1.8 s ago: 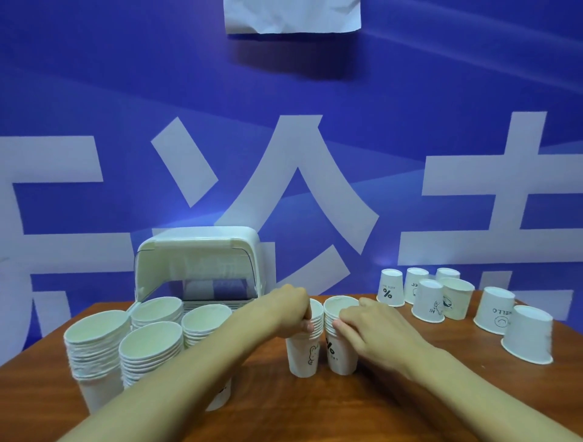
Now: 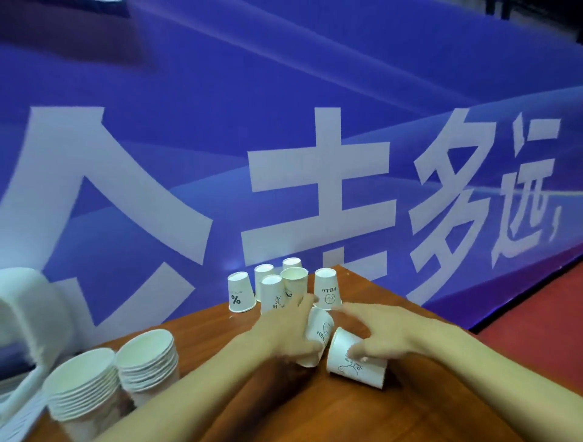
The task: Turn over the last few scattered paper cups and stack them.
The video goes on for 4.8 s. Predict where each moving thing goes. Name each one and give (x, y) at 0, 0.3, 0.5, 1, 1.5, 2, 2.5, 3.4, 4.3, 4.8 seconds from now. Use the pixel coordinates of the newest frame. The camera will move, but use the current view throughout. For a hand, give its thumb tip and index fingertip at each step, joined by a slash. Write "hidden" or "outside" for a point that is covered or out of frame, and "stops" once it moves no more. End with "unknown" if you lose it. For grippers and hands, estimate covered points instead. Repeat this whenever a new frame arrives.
white paper cup with lettering: (316, 335) (295, 350) (275, 352) (231, 317) (17, 329) (23, 354) (63, 379) hidden hidden hidden
white paper cup with drawing: hidden (354, 354) (330, 346) (278, 310) (138, 308) (122, 312) (124, 346) hidden hidden hidden
paper cup with percent sign: (240, 292) (240, 292) (240, 292) (240, 292) (240, 292) (240, 292) (240, 292) (240, 292) (239, 293) (238, 305)
paper cup with Hi print: (272, 293) (272, 293) (272, 293) (272, 293) (272, 293) (272, 293) (272, 293) (272, 293) (273, 296) (270, 304)
left hand: (321, 344)/(313, 302) (312, 334)/(296, 320) (287, 334)/(277, 332) (244, 297)/(221, 305) (67, 295)/(59, 293) (66, 335)/(55, 341) (92, 373)/(83, 376) (101, 366)/(75, 376) (241, 287)/(238, 278) (239, 315)/(226, 297)

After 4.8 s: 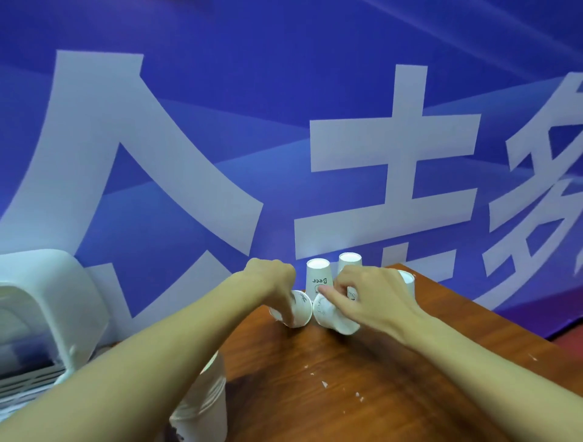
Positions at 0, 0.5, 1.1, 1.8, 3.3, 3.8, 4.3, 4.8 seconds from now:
paper cup with percent sign: (293, 309) (298, 338) (223, 337) hidden outside hidden hidden hidden
paper cup with Hi print: (335, 314) (346, 346) (302, 304) (171, 316) (154, 389) hidden hidden hidden
paper cup with dark cartoon print: (358, 310) (358, 310) (358, 310) (358, 310) (358, 310) (358, 310) (370, 289) (371, 308)
paper cup with HELLO smiley: (405, 283) (405, 283) (405, 283) (405, 283) (405, 283) (405, 283) (405, 283) (397, 305)
left hand: (296, 323)/(280, 300) (304, 319)/(286, 308) (255, 276)/(246, 279) (93, 293)/(89, 286) (117, 401)/(112, 397) (216, 296)/(194, 291) (359, 290)/(359, 275) (362, 289)/(364, 290)
right hand: (322, 287)/(347, 300) (328, 325)/(324, 312) (295, 285)/(299, 282) (189, 293)/(201, 288) (171, 391)/(194, 409) (284, 265)/(281, 263) (400, 294)/(405, 257) (387, 310)/(391, 284)

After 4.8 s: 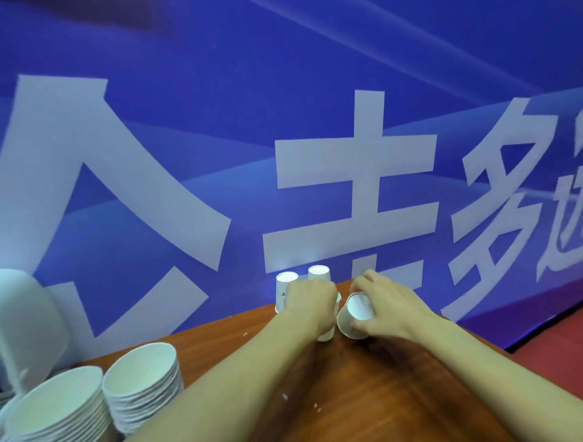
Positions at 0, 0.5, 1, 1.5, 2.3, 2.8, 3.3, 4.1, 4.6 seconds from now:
paper cup with dark cartoon print: (328, 319) (314, 345) (237, 337) outside (6, 441) (7, 441) hidden hidden hidden
paper cup with HELLO smiley: (356, 315) (362, 342) (291, 317) (86, 341) (103, 396) (105, 395) hidden hidden hidden
paper cup with Deer print: (285, 290) (285, 290) (285, 290) (285, 290) (285, 290) (285, 290) (285, 290) (289, 302) (285, 333)
paper cup with blue round print: (319, 274) (319, 274) (319, 274) (319, 274) (319, 274) (319, 274) (319, 274) (317, 286) (323, 309)
left hand: (323, 301)/(324, 302) (311, 323)/(309, 320) (254, 305)/(229, 317) (7, 357)/outside (77, 403)/(70, 399) (75, 407)/(62, 413) (175, 290)/(155, 295) (288, 296)/(286, 277) (311, 306)/(287, 293)
right hand: (346, 321)/(352, 295) (349, 325)/(355, 315) (294, 305)/(303, 305) (125, 319)/(128, 314) (131, 385)/(129, 394) (130, 386)/(129, 398) (243, 275)/(242, 280) (313, 285)/(316, 264) (318, 294)/(329, 295)

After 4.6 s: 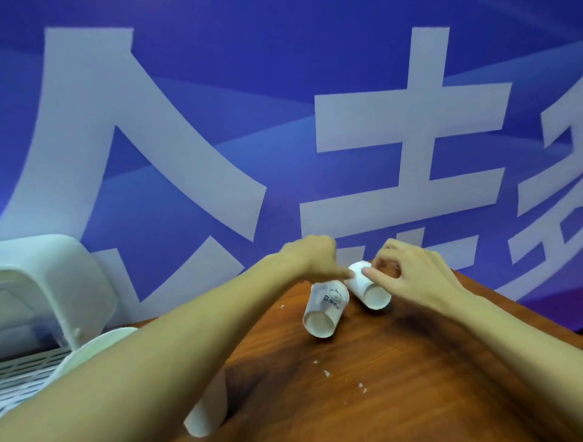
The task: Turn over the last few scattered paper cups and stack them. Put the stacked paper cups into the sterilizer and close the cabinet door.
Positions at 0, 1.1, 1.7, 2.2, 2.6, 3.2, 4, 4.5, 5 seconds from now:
paper cup with Deer print: (325, 309) (202, 286) (66, 361) (104, 360) hidden hidden hidden hidden hidden
paper cup with blue round print: (368, 285) (250, 282) (110, 320) (134, 363) hidden hidden hidden hidden hidden
left hand: (354, 281)/(327, 267) (214, 263)/(205, 253) (76, 349)/(76, 340) (107, 371)/(111, 363) (107, 370)/(107, 365) (99, 374)/(97, 359) outside outside outside
right hand: (363, 269)/(374, 270) (269, 263)/(277, 260) (159, 294)/(174, 292) (164, 352)/(172, 357) (150, 398)/(178, 388) (122, 419)/(177, 387) outside outside outside

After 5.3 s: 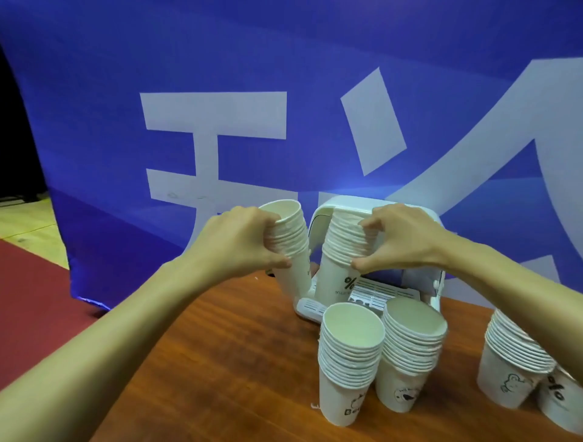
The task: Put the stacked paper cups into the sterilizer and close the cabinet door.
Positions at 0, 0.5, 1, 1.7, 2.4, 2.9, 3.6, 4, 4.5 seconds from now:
stack of plain white cups: (288, 250) (342, 258) (338, 258) (340, 257) (344, 235) stops
cup stack with percent sign: (344, 258) (376, 271) (372, 264) (373, 265) (388, 251) stops
cup stack with Deer print: (349, 364) (349, 364) (349, 364) (349, 364) (349, 364) (351, 371) (351, 357) (333, 247) (335, 265)
cup stack with dark round print: (408, 355) (408, 355) (408, 355) (408, 355) (408, 355) (407, 365) (405, 358) (419, 256) (381, 280)
left hand: (291, 257)/(268, 243) (339, 272)/(332, 260) (336, 259)/(336, 251) (335, 258)/(339, 237) (343, 231)/(343, 237) (393, 406)/(352, 347) (362, 379)/(353, 347) (335, 261)/(320, 237) (330, 276)/(331, 259)
right hand: (353, 263)/(382, 243) (379, 278)/(395, 268) (368, 265)/(380, 260) (370, 265)/(377, 259) (399, 246)/(401, 248) (397, 359)/(415, 332) (406, 375)/(407, 346) (432, 265)/(440, 231) (385, 293)/(386, 277)

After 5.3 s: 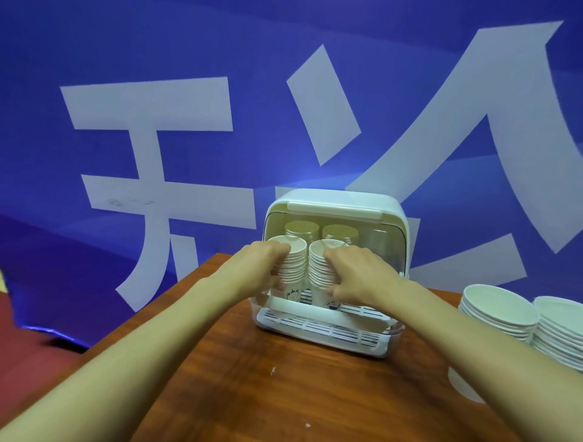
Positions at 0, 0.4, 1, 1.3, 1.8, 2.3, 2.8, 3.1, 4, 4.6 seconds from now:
cup stack with rabbit drawing: (492, 339) (492, 339) (492, 339) (492, 339) (495, 350) (407, 295) (318, 324) (325, 338) (349, 307) (376, 277)
cup stack with percent sign: (558, 337) (558, 337) (558, 337) (558, 337) outside (501, 292) (387, 274) (379, 275) (381, 274) hidden
left hand: (283, 285)/(284, 267) (284, 285)/(287, 267) (299, 261)/(295, 240) (415, 287)/(404, 265) (517, 362)/(513, 324) (417, 311)/(405, 274) (313, 335)/(313, 295) (321, 352)/(320, 311) (343, 326)/(331, 288) (375, 285)/(374, 265)
right hand: (332, 287)/(328, 269) (331, 290)/(334, 277) (332, 266)/(330, 237) (445, 247)/(440, 234) outside (511, 299)/(515, 271) (401, 289)/(408, 268) (386, 280)/(383, 264) (405, 264)/(398, 262) (474, 269)/(470, 275)

